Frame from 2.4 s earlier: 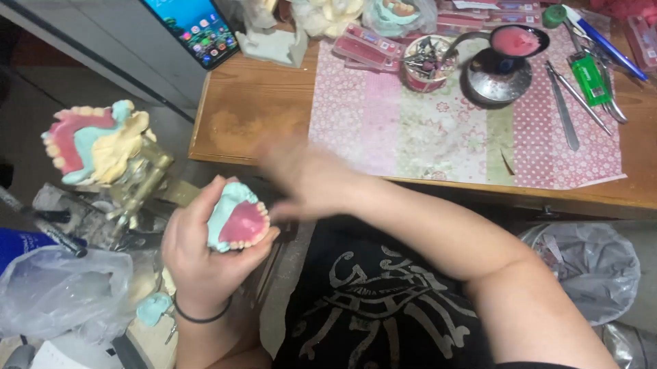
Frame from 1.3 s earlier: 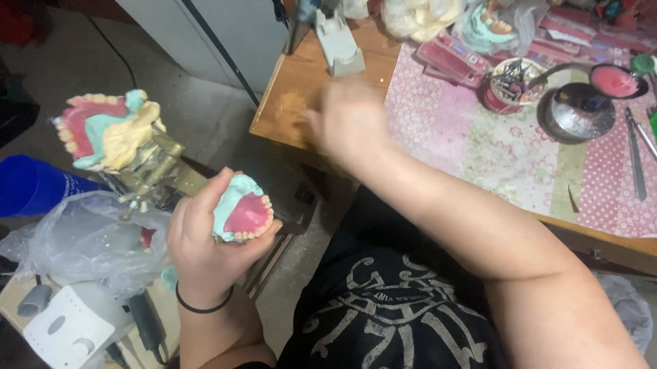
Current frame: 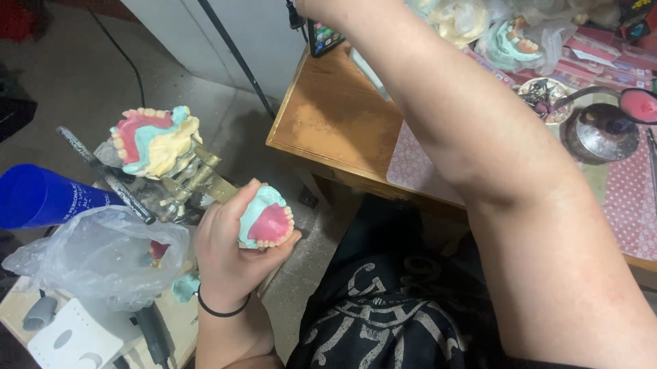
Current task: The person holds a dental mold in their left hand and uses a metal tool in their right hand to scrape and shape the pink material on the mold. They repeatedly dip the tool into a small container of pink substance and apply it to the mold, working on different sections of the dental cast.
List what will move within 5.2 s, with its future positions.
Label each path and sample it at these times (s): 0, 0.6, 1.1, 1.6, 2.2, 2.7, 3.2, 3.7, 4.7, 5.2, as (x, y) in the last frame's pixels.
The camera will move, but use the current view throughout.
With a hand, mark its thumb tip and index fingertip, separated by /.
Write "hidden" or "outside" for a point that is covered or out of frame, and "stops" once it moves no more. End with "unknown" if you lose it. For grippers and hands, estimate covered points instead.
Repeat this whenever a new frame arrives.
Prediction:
teal and pink dental molds on a brass articulator: (265, 218) (269, 217) (274, 214) (275, 224) (335, 203) (423, 188) (480, 169) (536, 148) (532, 155) (530, 156)
pale gray plastic phone stand: (370, 74) (372, 50) (375, 26) (428, 55) stops
left hand: (299, 234)/(254, 187) (301, 233)/(260, 184) (304, 230)/(266, 181) (304, 238)/(267, 191) (364, 220)/(331, 169) (439, 207)/(427, 150) (489, 195)/(488, 136) (543, 176)/(551, 116) (539, 175)/(557, 125) (540, 180)/(545, 128)

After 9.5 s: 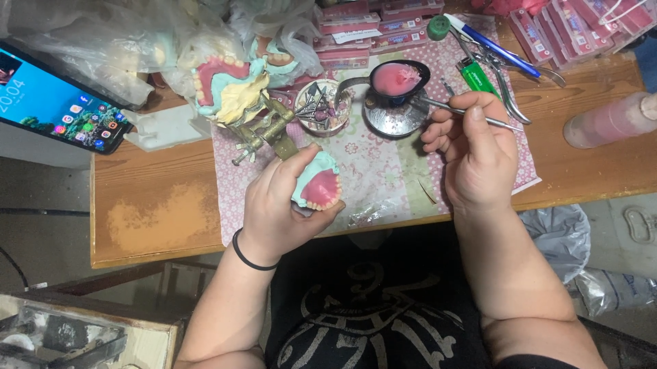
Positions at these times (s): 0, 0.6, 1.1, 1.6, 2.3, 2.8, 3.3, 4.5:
slim metal wax spatula: (468, 114) (468, 114) (468, 114) (472, 115) (472, 111) (471, 113) (471, 116) (403, 166)
right hand: (477, 106)/(459, 101) (479, 107)/(458, 101) (479, 107)/(459, 101) (481, 108)/(461, 104) (485, 105)/(472, 104) (484, 109)/(472, 105) (482, 110)/(469, 107) (414, 164)/(406, 158)

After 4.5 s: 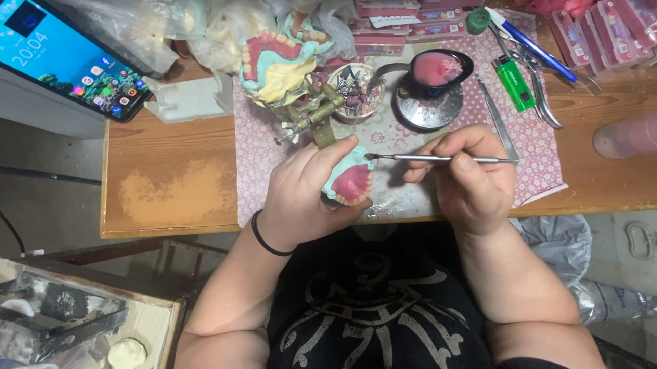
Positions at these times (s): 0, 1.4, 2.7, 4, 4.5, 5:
slim metal wax spatula: (441, 159) (534, 96) (412, 180) (533, 99) (422, 166) (397, 183)
left hand: (366, 196)/(351, 142) (369, 193)/(341, 146) (363, 187)/(346, 146) (368, 195)/(348, 137) (366, 199)/(339, 137) (359, 188)/(338, 137)
right hand: (455, 158)/(444, 151) (554, 87)/(534, 88) (406, 178)/(404, 179) (543, 86)/(527, 87) (433, 159)/(415, 160) (406, 186)/(397, 179)

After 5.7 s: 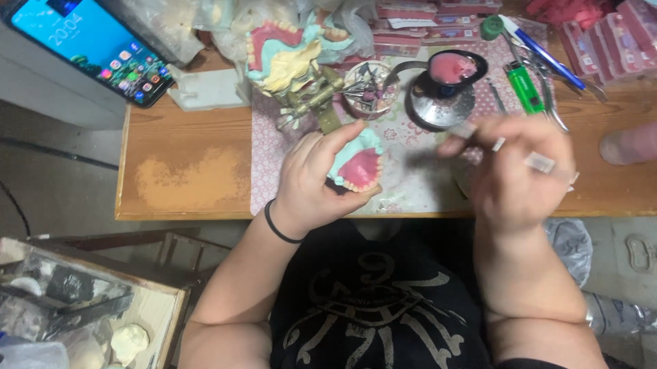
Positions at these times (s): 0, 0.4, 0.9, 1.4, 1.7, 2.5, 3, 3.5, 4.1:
slim metal wax spatula: (498, 145) (543, 98) (504, 132) (426, 171) (426, 170) (430, 191) (504, 164) (539, 102) (414, 179)
left hand: (382, 185)/(358, 127) (381, 185)/(362, 130) (377, 183)/(365, 130) (381, 183)/(367, 127) (381, 183)/(366, 127) (375, 179)/(367, 129) (374, 182)/(362, 130) (378, 183)/(354, 129) (372, 181)/(342, 120)
right hand: (511, 134)/(485, 134) (558, 84)/(535, 88) (525, 122)/(501, 125) (433, 170)/(416, 167) (433, 172)/(417, 171) (430, 190)/(419, 188) (504, 141)/(488, 149) (561, 87)/(536, 91) (432, 184)/(414, 174)

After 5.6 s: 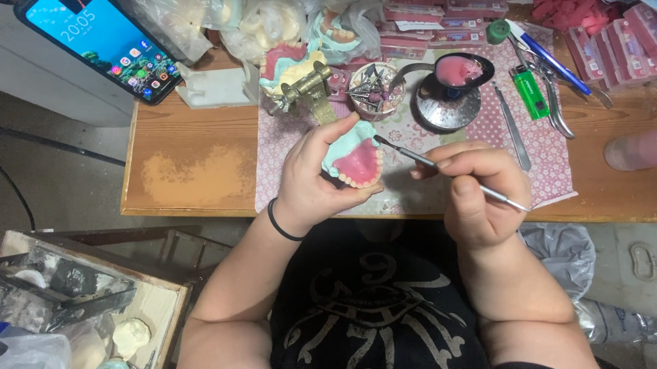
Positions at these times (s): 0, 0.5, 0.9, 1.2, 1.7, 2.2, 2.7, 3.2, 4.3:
teal and pink dental molds on a brass articulator: (354, 156) (354, 157) (353, 159) (355, 160) (352, 158) (351, 160) (352, 162) (353, 162) (321, 214)
slim metal wax spatula: (452, 173) (561, 106) (559, 109) (474, 174) (448, 193) (455, 195) (461, 189) (450, 193) (479, 179)
left hand: (382, 186)/(353, 119) (380, 187)/(353, 120) (381, 190)/(353, 122) (380, 190)/(354, 124) (379, 188)/(352, 121) (379, 191)/(352, 123) (378, 193)/(352, 125) (379, 193)/(353, 125) (358, 253)/(339, 169)
right hand: (463, 180)/(445, 171) (583, 92)/(558, 94) (577, 94)/(556, 97) (482, 178)/(463, 165) (451, 197)/(437, 187) (459, 198)/(445, 191) (468, 192)/(453, 183) (455, 198)/(438, 185) (448, 168)/(454, 164)

